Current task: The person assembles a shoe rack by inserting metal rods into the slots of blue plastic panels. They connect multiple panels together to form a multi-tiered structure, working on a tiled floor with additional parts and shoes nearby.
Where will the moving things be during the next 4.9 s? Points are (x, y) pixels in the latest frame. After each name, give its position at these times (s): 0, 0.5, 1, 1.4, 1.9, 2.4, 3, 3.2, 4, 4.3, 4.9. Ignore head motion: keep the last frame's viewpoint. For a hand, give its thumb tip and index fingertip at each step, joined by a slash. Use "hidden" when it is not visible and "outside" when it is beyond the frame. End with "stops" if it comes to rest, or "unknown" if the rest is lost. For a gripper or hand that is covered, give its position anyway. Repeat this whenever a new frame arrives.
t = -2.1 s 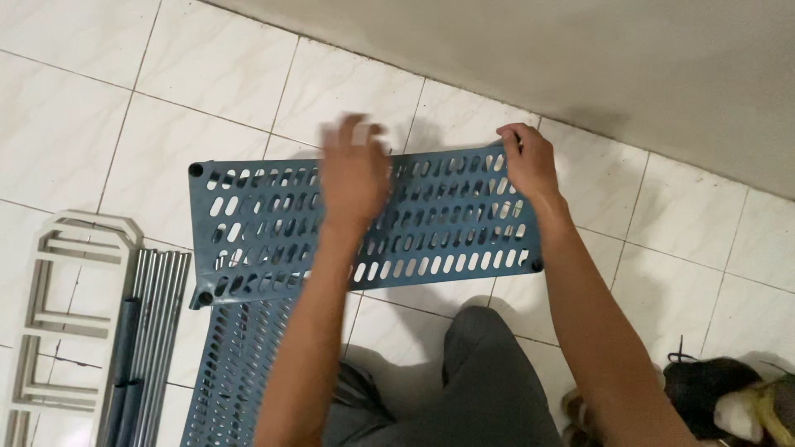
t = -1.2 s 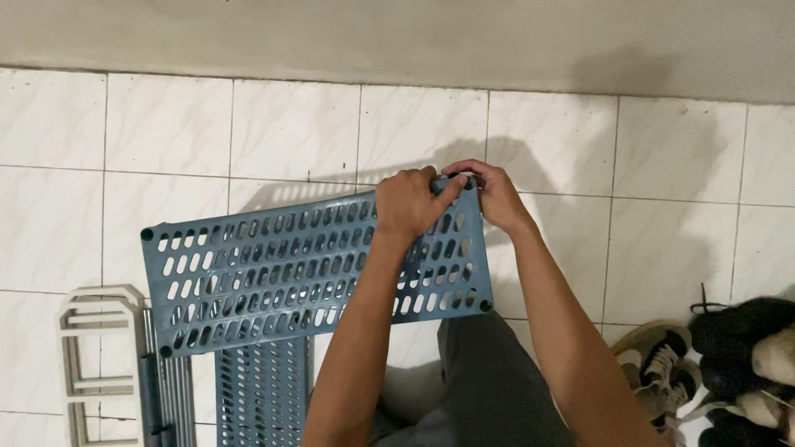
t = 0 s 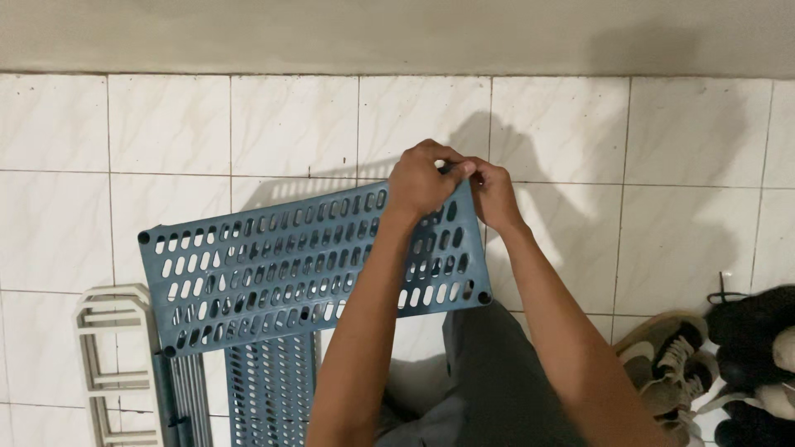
blue perforated shelf panel: (313, 264) (310, 264) (311, 265) (311, 258) (314, 268) (311, 265) (304, 251) (309, 243) (317, 222) (319, 224) (293, 239)
left hand: (471, 165)/(462, 161) (463, 167)/(453, 160) (463, 163)/(447, 160) (457, 160)/(446, 158) (451, 166)/(444, 164) (450, 165)/(441, 166) (461, 234)/(458, 213) (474, 284)/(477, 250) (483, 245)/(482, 231) (480, 248)/(474, 218) (431, 270)/(408, 248)
right hand: (465, 170)/(454, 166) (460, 174)/(450, 162) (466, 176)/(451, 160) (464, 177)/(449, 159) (459, 183)/(443, 165) (447, 185)/(438, 170) (473, 228)/(463, 204) (474, 281)/(465, 250) (478, 249)/(470, 239) (479, 254)/(477, 218) (448, 251)/(455, 224)

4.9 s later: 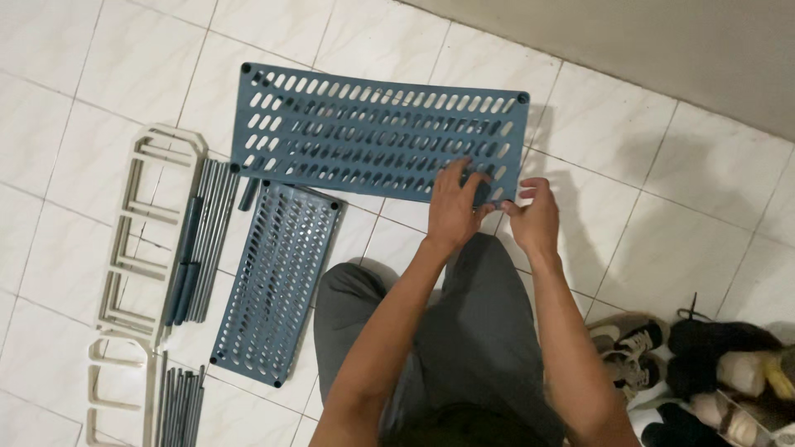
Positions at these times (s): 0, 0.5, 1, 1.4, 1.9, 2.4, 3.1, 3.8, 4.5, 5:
blue plastic tube: (248, 195) (248, 195) (248, 195) (261, 191) (210, 246) (214, 210) (331, 215) (335, 205) (311, 203) (285, 219)
left hand: (489, 209)/(483, 181) (307, 225)/(295, 209) (214, 264)/(203, 256) (199, 266)/(194, 259) (178, 258)/(165, 253) (173, 247)/(148, 235) (265, 218)/(219, 203) (305, 230)/(279, 210) (291, 233)/(272, 218) (287, 231)/(269, 218)
right hand: (504, 204)/(523, 184) (317, 235)/(310, 220) (222, 242)/(215, 238) (223, 225)/(221, 224) (179, 255)/(163, 248) (169, 220)/(164, 196) (280, 237)/(281, 228) (310, 227)/(302, 210) (286, 221)/(284, 209) (265, 235)/(265, 221)

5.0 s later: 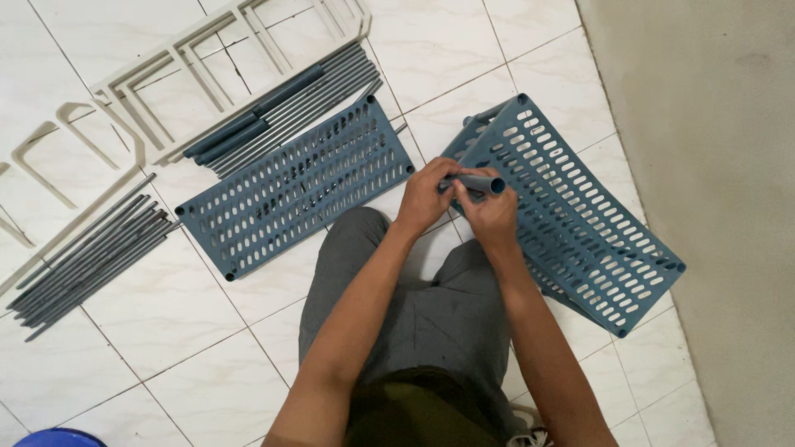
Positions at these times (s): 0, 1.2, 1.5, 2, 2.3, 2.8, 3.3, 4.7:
blue plastic tube: (231, 143) (231, 143) (242, 174) (245, 172) (362, 163) (594, 213) (571, 133) (554, 93)
left hand: (456, 188)/(458, 170) (270, 180)/(265, 166) (237, 173)/(234, 157) (237, 164)/(238, 151) (337, 173)/(332, 157) (510, 157)/(502, 129) (525, 142)/(529, 100) (520, 122)/(526, 93)
right hand: (456, 184)/(466, 174) (294, 194)/(289, 177) (268, 190)/(261, 170) (284, 195)/(281, 174) (333, 169)/(343, 142) (603, 221)/(607, 199) (571, 127)/(580, 117) (541, 116)/(548, 103)

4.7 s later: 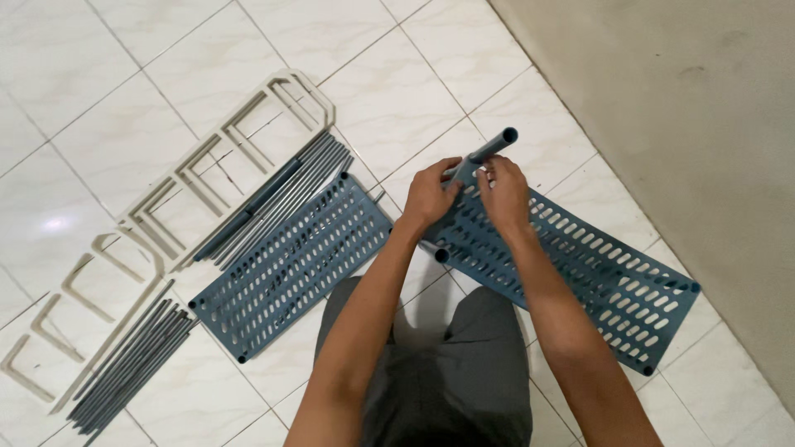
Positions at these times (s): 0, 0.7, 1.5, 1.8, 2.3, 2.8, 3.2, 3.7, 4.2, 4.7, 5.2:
blue plastic tube: (488, 150) (474, 133) stops
blue plastic tube: (221, 236) (221, 236) (197, 230) (233, 220) (411, 278) (628, 366) (656, 392) (654, 376) (648, 361) (638, 354) (638, 354)
left hand: (462, 182)/(461, 155) (273, 232)/(268, 217) (203, 224)/(201, 211) (230, 223)/(220, 207) (392, 305)/(385, 285) (552, 342)/(568, 325) (586, 357)/(616, 342) (583, 340)/(615, 327) (577, 341)/(608, 328) (579, 343)/(599, 322) (359, 288)/(358, 264)
right hand: (481, 173)/(484, 160) (372, 280)/(376, 284) (257, 242)/(254, 235) (251, 244)/(256, 222) (384, 279)/(387, 268) (623, 363)/(631, 355) (654, 388)/(661, 386) (655, 373)/(666, 372) (639, 362)/(646, 366) (574, 355)/(583, 358) (368, 301)/(367, 284)

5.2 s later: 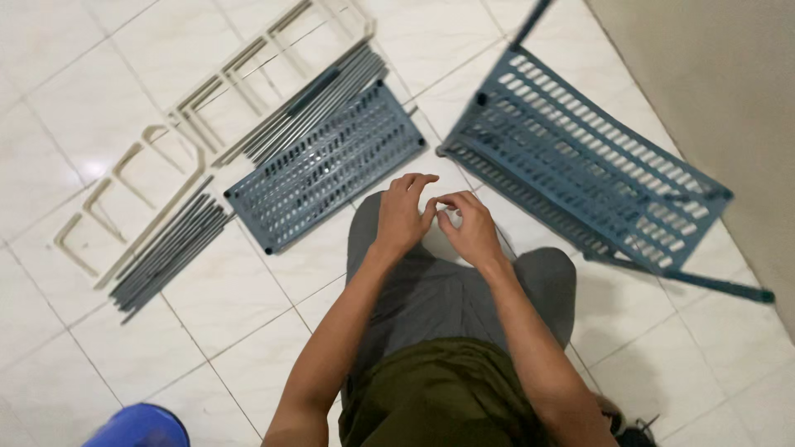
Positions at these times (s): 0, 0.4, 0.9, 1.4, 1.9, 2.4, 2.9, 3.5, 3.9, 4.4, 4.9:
blue plastic tube: (313, 91) (313, 91) (312, 117) (306, 133) (386, 173) (601, 293) outside (757, 288) (753, 269) (746, 254) (763, 222)
left hand: (434, 202)/(435, 178) (299, 162)/(293, 147) (278, 136)/(273, 123) (269, 143)/(268, 134) (327, 179)/(328, 164) (565, 259)/(576, 249) (691, 280)/(715, 253) (694, 298)/(701, 236) (691, 294)/(704, 235) (678, 280)/(705, 224) (571, 262)/(580, 231)
right hand: (441, 214)/(440, 199) (317, 160)/(312, 143) (309, 126)/(292, 102) (295, 112)/(285, 75) (363, 159)/(363, 144) (623, 321)/(641, 296) outside (783, 289)/(791, 288) (772, 265)/(782, 267) (755, 254)/(761, 262) (778, 290)/outside

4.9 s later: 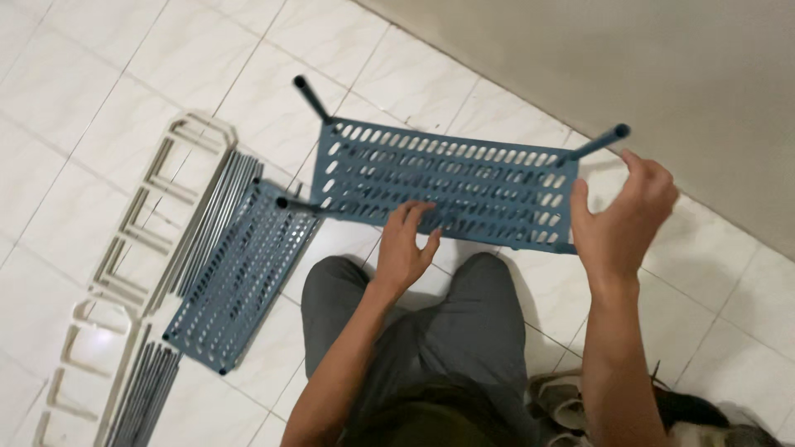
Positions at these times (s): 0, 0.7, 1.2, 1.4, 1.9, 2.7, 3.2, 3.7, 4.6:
blue perforated shelf panel: (242, 278) (242, 278) (235, 279) (235, 278) (236, 281) (173, 247) (371, 121) (443, 125) (444, 115)
left hand: (436, 233)/(430, 206) (226, 297)/(212, 287) (222, 318)/(208, 313) (215, 313)/(201, 311) (217, 312)/(201, 313) (137, 305)/(110, 296) (303, 162)/(288, 137) (379, 149)/(370, 118) (266, 105)/(275, 104)
right hand: (574, 189)/(608, 159) (248, 272)/(243, 263) (272, 251)/(259, 234) (272, 230)/(260, 212) (269, 221)/(261, 202) (261, 195)/(254, 143) (506, 129)/(546, 76) (412, 112)/(414, 66) (292, 30)/(296, 27)

